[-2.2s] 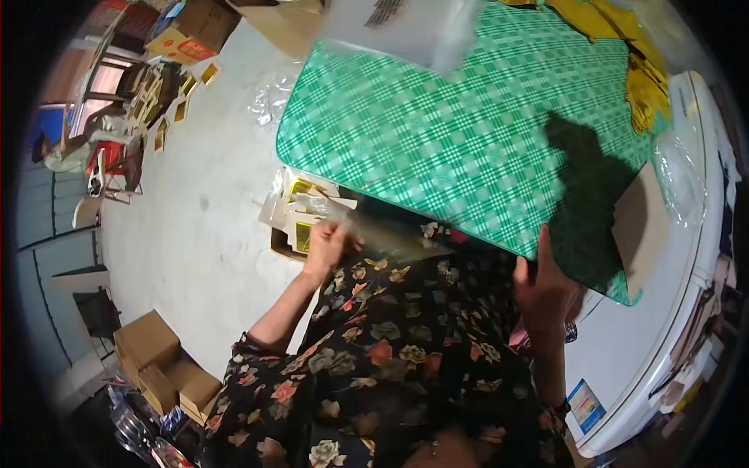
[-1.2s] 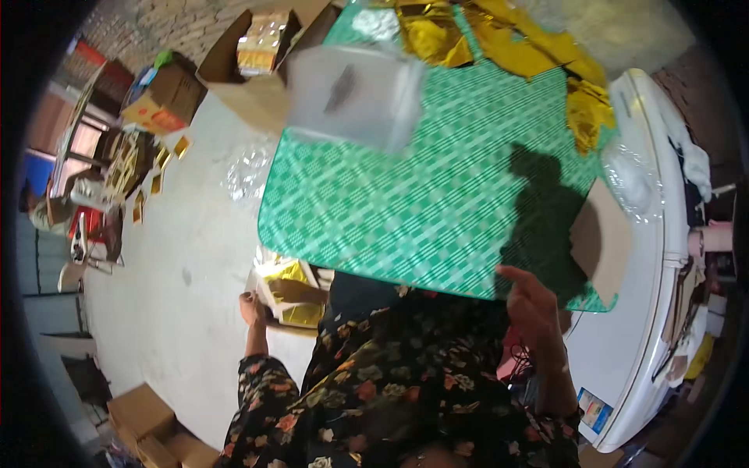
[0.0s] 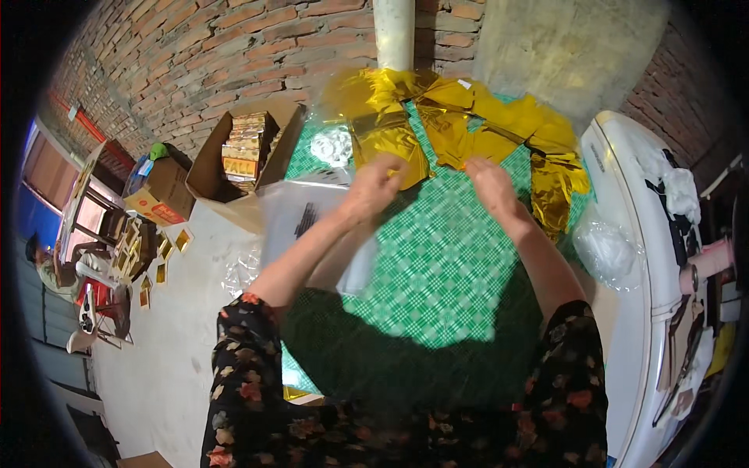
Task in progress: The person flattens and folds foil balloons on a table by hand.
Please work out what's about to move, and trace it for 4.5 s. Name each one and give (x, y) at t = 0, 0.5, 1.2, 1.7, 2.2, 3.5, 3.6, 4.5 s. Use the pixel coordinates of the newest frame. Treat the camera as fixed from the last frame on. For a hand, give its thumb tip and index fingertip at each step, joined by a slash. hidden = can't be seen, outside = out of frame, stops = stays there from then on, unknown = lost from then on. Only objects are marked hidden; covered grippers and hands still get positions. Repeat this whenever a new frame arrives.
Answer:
gold foil letter A balloon: (462, 126) (463, 128) (467, 123) (486, 106) (472, 247) (440, 305) (441, 308) (444, 313)
left hand: (399, 175)/(402, 165) (452, 167)/(450, 151) (470, 174)/(457, 156) (491, 149)/(482, 116) (496, 155)/(478, 111) (369, 212)/(343, 173) (395, 241)/(374, 195) (435, 323)/(434, 280)
right hand: (469, 173)/(470, 165) (475, 150)/(488, 161) (502, 115)/(501, 117) (519, 76)/(521, 72) (458, 338)/(436, 319) (455, 363)/(477, 324) (457, 369)/(477, 333) (474, 411)/(466, 405)

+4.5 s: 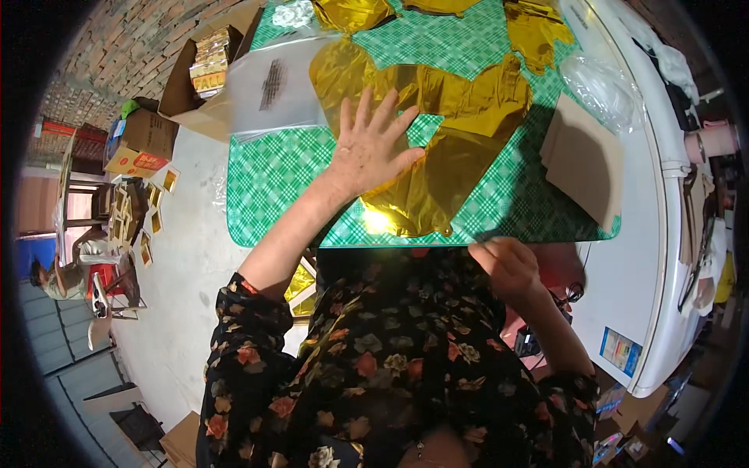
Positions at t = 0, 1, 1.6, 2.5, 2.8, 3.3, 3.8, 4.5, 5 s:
gold foil letter A balloon: (427, 138) (418, 141) (403, 133) stops
wide gold foil balloon: (351, 12) (351, 12) (351, 12) (351, 12) (351, 12) (351, 12) (351, 12) outside outside
clear plastic strip: hidden hidden hidden (334, 38) (268, 75) (149, 153) hidden hidden hidden
left hand: (420, 155)/(412, 108) (410, 134)/(396, 83) (372, 33)/(363, 14) (328, 27)/(337, 39) (234, 62)/(239, 66) (181, 128)/(176, 140) (266, 35)/(261, 17) (365, 20)/(361, 17) (361, 14)/(358, 18)
right hand: (481, 261)/(470, 249) (481, 129)/(474, 119) (382, 21)/(377, 9) (336, 32)/(335, 35) (322, 56)/(303, 49) (694, 127)/(282, 210) (386, 23)/(381, 11) (372, 20)/(382, 15) (378, 1)/outside

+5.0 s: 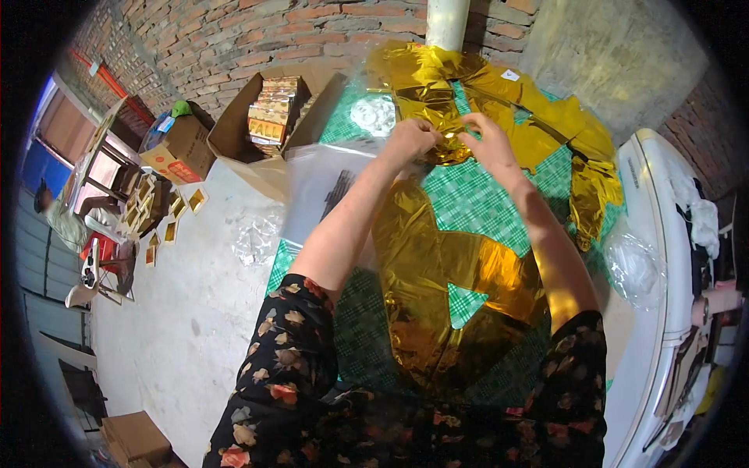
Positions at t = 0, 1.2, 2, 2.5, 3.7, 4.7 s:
wide gold foil balloon: (428, 105) (425, 103) (426, 104) (425, 107) (446, 69) outside
left hand: (438, 138)/(433, 139) (433, 123)/(434, 129) (439, 138)/(434, 141) (437, 142)/(429, 143) (440, 29)/(431, 33) unknown
right hand: (459, 131)/(462, 125) (449, 148)/(456, 146) (448, 127)/(457, 131) (445, 127)/(454, 133) (438, 151)/(444, 152) (420, 133)/(425, 109)

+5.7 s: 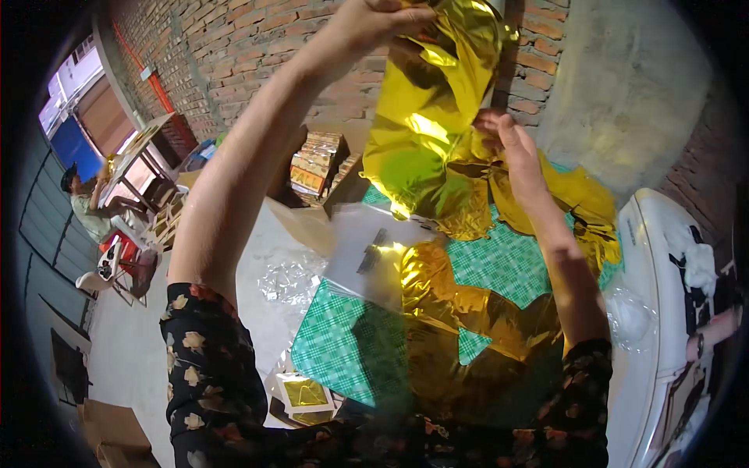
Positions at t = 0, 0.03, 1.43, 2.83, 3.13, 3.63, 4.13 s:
wide gold foil balloon: (431, 111) (432, 109) (708, 314) (645, 253) (506, 238) (491, 330) (482, 327)

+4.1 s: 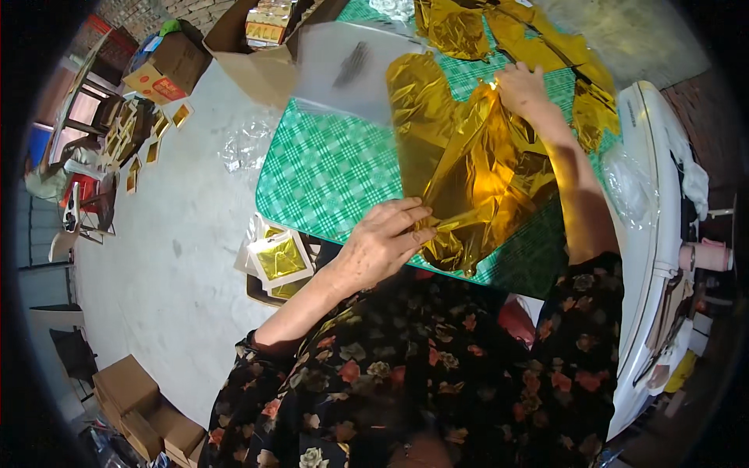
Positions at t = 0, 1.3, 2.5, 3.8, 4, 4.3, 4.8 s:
wide gold foil balloon: (486, 181) (468, 189) (491, 178) (511, 192) (509, 190) (504, 186) (501, 187)
left hand: (417, 244)/(433, 229) (406, 260)/(403, 239) (458, 245)/(467, 199) (445, 229)/(461, 191) (447, 231)/(461, 191) (453, 240)/(464, 192) (456, 251)/(463, 192)
right hand: (508, 88)/(498, 79) (489, 81)/(494, 84) (489, 80)/(490, 70) (471, 268)/(478, 228) (463, 266)/(471, 229) (469, 261)/(477, 235) (487, 261)/(490, 244)

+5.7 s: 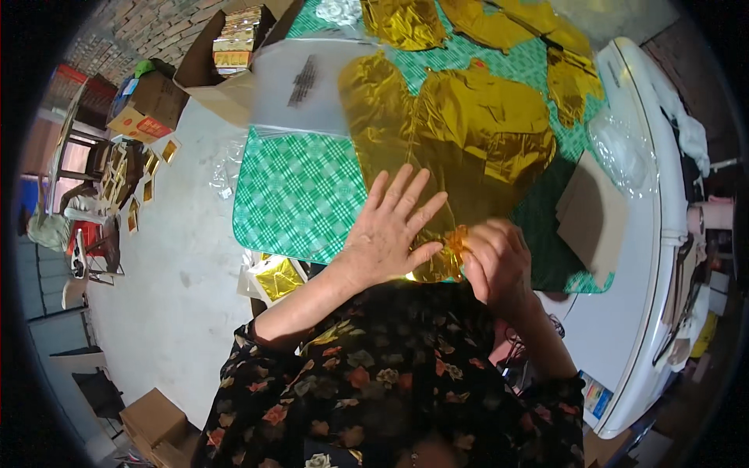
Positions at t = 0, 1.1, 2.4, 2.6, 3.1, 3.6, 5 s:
narrow gold foil balloon: (571, 82) (571, 82) (571, 82) (568, 84) (573, 83) (575, 86) (592, 80)
left hand: (441, 244)/(442, 192) (443, 248)/(446, 195) (432, 219)/(435, 161) (509, 142)/(501, 115) (565, 70)/(567, 82) (553, 64)/(555, 69) (574, 88)/(554, 55)
right hand: (465, 258)/(465, 241) (443, 115)/(444, 84) (563, 83)/(566, 88) (569, 79)/(570, 83) (567, 84)/(566, 88) (576, 97)/(577, 91) (611, 65)/(620, 78)

